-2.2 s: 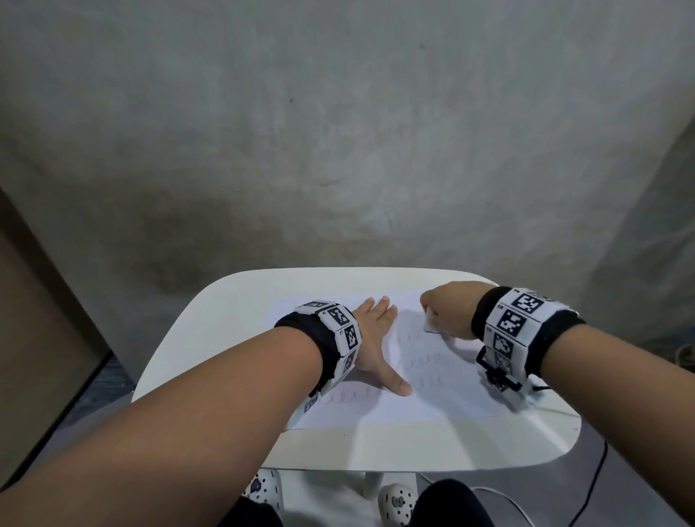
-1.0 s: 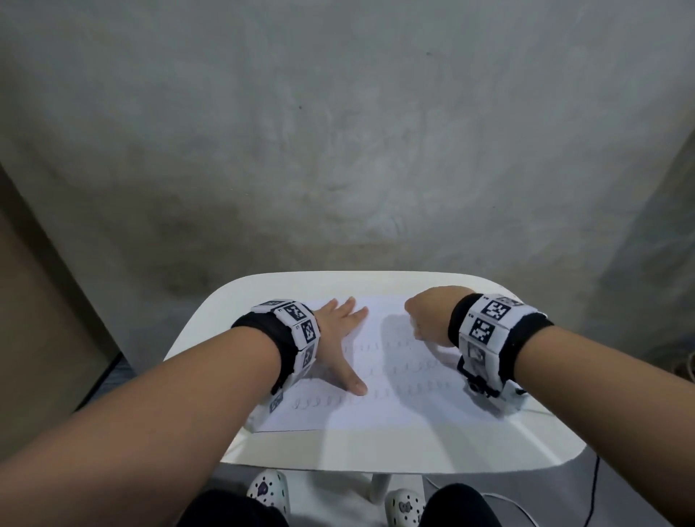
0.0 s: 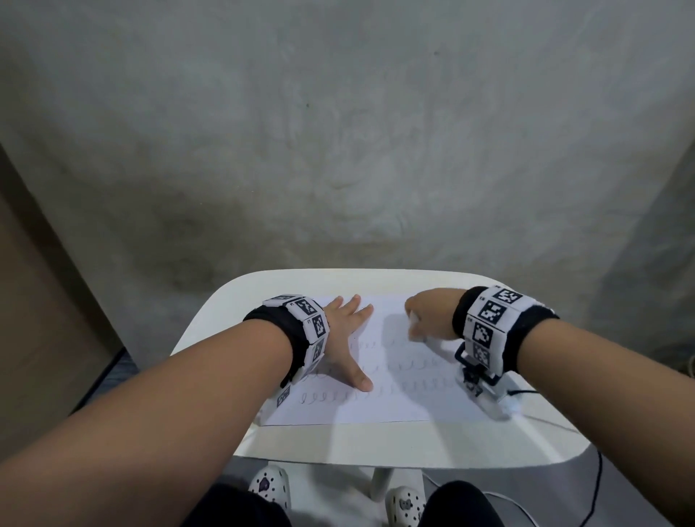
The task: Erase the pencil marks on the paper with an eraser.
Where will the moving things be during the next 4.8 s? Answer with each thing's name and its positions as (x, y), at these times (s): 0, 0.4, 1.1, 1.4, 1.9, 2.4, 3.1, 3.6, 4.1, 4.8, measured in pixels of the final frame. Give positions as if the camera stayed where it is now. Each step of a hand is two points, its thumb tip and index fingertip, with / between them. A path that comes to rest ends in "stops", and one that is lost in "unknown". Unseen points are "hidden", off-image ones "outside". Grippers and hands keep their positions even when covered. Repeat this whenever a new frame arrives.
small white eraser: (414, 325) (412, 323) (409, 320) (406, 319) (394, 327) (384, 329) (385, 327) (381, 326) (373, 331) (350, 344)
left hand: (366, 389)/(370, 303) (366, 390)/(371, 304) (366, 389)/(371, 303) (366, 388)/(370, 303) (367, 389)/(371, 303) (367, 389)/(371, 304) (353, 388)/(357, 304) (323, 385)/(322, 301) stops
right hand: (415, 331)/(422, 331) (409, 336)/(412, 337) (411, 323)/(419, 324) (406, 321)/(412, 320) (395, 332)/(400, 330) (386, 328)/(387, 324) (393, 327)/(395, 325) (382, 322)/(387, 326) (382, 328)/(382, 331) (366, 341)/(365, 344)

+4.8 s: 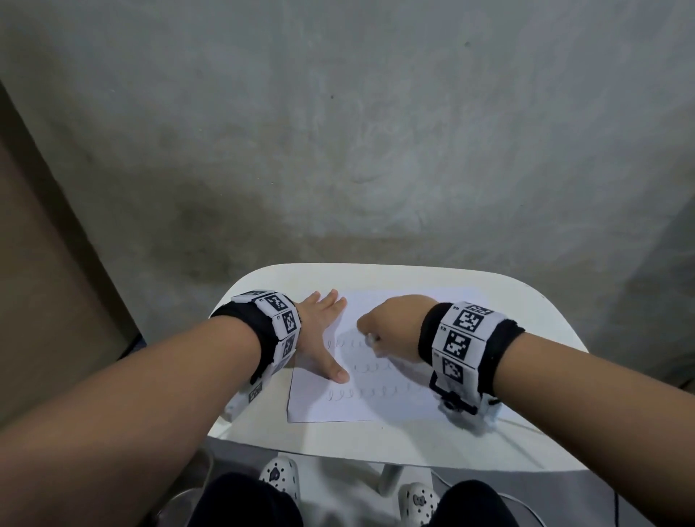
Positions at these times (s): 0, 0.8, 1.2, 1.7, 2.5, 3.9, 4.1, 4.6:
small white eraser: (371, 340) (358, 346) (379, 328) (368, 342) (362, 346) (363, 298) (367, 304) hidden
left hand: (343, 380)/(343, 296) (345, 378)/(343, 295) (346, 379)/(343, 296) (346, 379)/(343, 296) (346, 379)/(344, 295) (347, 375)/(340, 292) (327, 376)/(328, 290) (321, 382)/(324, 297)
right hand: (387, 338)/(386, 341) (362, 335)/(378, 344) (380, 319)/(386, 327) (379, 336)/(382, 344) (370, 344)/(370, 347) (357, 290)/(359, 295) (361, 310)/(358, 302) (355, 336)/(352, 326)

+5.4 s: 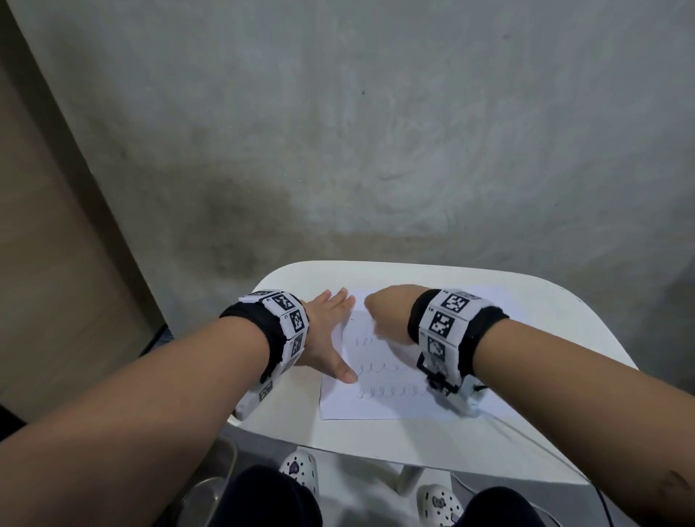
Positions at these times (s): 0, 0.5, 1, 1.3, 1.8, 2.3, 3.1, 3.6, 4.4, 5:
small white eraser: hidden (375, 316) (367, 320) (362, 316) (365, 318) (367, 324) (370, 302) (355, 318) hidden hidden
right hand: (375, 328)/(380, 323) (371, 326)/(376, 318) (363, 333)/(370, 325) (361, 328)/(367, 321) (362, 328)/(363, 318) (366, 329)/(369, 320) (374, 300)/(378, 299) (361, 318)/(370, 317) (376, 314)/(384, 312) (378, 328)/(385, 326)

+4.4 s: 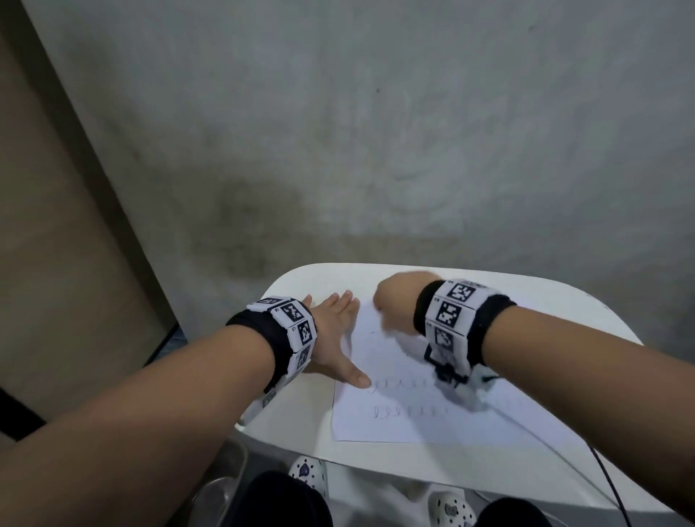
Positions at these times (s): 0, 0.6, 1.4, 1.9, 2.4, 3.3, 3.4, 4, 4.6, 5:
small white eraser: hidden hidden (368, 348) (388, 341) (386, 359) (371, 386) (396, 357) (401, 357) (404, 379) (423, 353)
left hand: (365, 385)/(356, 297) (365, 383)/(356, 297) (366, 382)/(357, 296) (370, 407)/(378, 312) (370, 407)/(375, 312) stops
right hand: (390, 319)/(399, 317) (392, 335)/(399, 332) (372, 348)/(377, 341) (386, 342)/(379, 336) (392, 358)/(392, 354) (377, 364)/(372, 357) (398, 352)/(392, 346) (411, 358)/(393, 366) (413, 370)/(401, 376) (429, 347)/(420, 352)

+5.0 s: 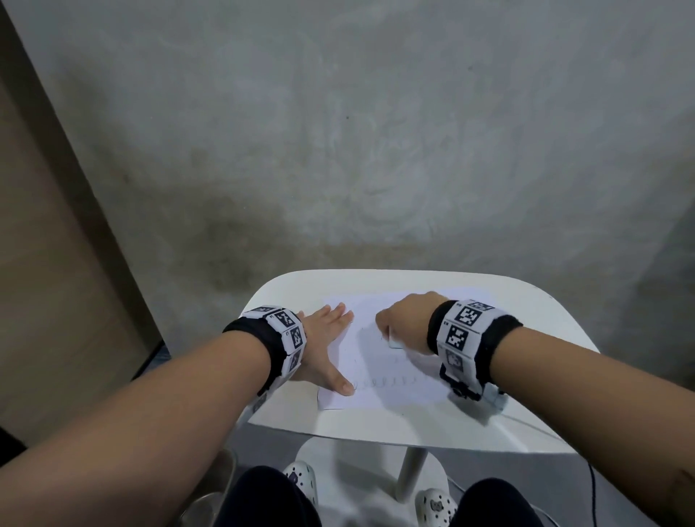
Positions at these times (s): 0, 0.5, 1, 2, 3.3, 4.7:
small white eraser: (394, 340) (395, 344) (408, 344) (421, 332) (420, 341) hidden
left hand: (349, 391)/(350, 311) (349, 392)/(349, 311) (349, 392)/(350, 310) (398, 393)/(393, 310) (393, 392)/(392, 310) (393, 394)/(393, 310)
right hand: (398, 334)/(391, 341) (400, 338)/(388, 346) (416, 335)/(403, 346) (426, 330)/(431, 336) (423, 345)/(429, 342) (425, 349)/(433, 354)

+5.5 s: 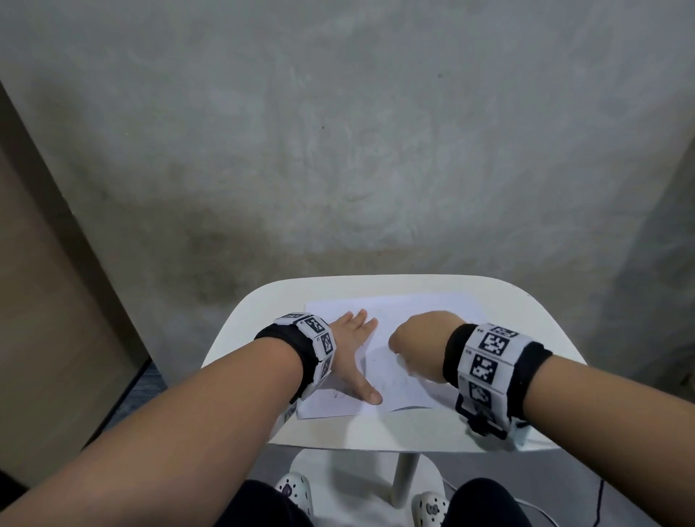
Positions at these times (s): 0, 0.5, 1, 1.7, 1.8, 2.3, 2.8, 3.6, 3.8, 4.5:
small white eraser: hidden hidden (419, 348) (419, 361) (433, 346) (433, 352) (441, 351) (455, 341) (466, 325) (456, 359)
left hand: (374, 401)/(374, 316) (388, 386)/(384, 308) (405, 393)/(410, 316) (406, 393)/(408, 312) (405, 393)/(409, 313) (405, 393)/(409, 312) (405, 394)/(408, 312) (405, 393)/(409, 312) (410, 389)/(410, 310) (445, 392)/(449, 313)
right hand: (414, 353)/(418, 357) (426, 319)/(419, 319) (419, 345)/(413, 343) (424, 351)/(419, 355) (431, 343)/(428, 348) (435, 350)/(429, 357) (444, 347)/(437, 355) (458, 343)/(453, 345) (470, 337)/(468, 330) (463, 347)/(455, 349)

